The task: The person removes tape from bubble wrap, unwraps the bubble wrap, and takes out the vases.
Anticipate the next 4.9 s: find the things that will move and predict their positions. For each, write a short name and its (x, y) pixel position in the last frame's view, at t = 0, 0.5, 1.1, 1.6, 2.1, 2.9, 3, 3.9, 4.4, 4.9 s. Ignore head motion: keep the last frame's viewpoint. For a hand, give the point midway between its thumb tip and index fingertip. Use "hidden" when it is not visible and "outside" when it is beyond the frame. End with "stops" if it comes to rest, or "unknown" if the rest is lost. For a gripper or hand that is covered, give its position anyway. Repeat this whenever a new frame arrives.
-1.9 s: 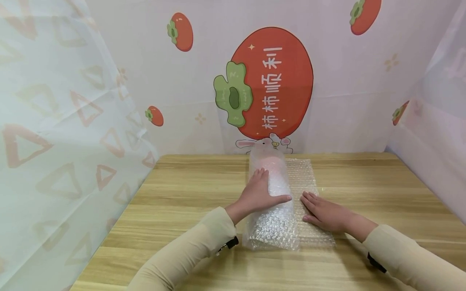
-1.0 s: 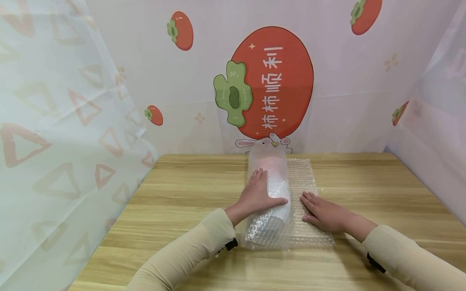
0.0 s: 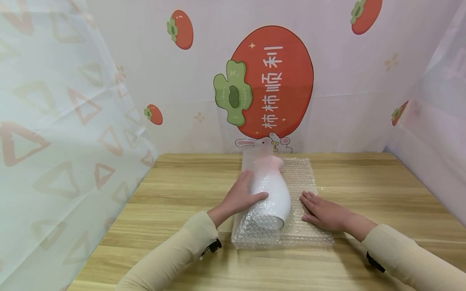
clear bubble wrap sheet: (278, 201) (277, 201) (276, 201) (276, 201) (276, 201) (268, 202) (267, 202) (261, 203) (256, 203) (254, 203)
left hand: (257, 183) (255, 182) (257, 184) (261, 184) (260, 185) (245, 185) (243, 185) (216, 183) (207, 185) (198, 194)

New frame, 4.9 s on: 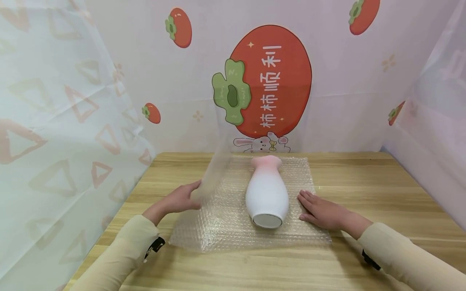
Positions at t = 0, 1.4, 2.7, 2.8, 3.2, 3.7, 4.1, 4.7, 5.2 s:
left hand: (196, 193) (187, 203) (201, 210) stops

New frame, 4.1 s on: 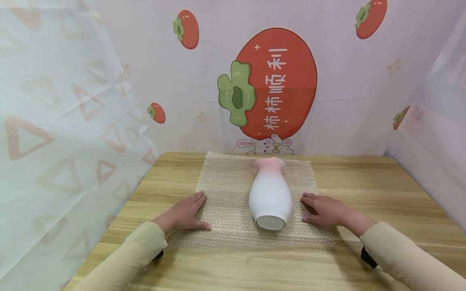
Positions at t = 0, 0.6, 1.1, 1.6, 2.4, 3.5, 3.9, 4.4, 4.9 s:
right hand: (299, 209) (294, 194) (285, 176) (275, 175) (269, 174) (263, 172) stops

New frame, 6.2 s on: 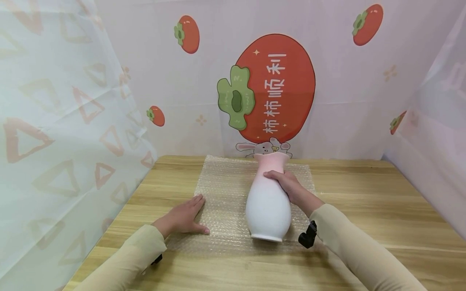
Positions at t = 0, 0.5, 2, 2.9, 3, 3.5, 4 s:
pink and white vase: (269, 198) (273, 191) (298, 168) (316, 165) (320, 165) (340, 165) hidden
right hand: (265, 173) (271, 167) (299, 152) (314, 154) (317, 153) (338, 153) unknown

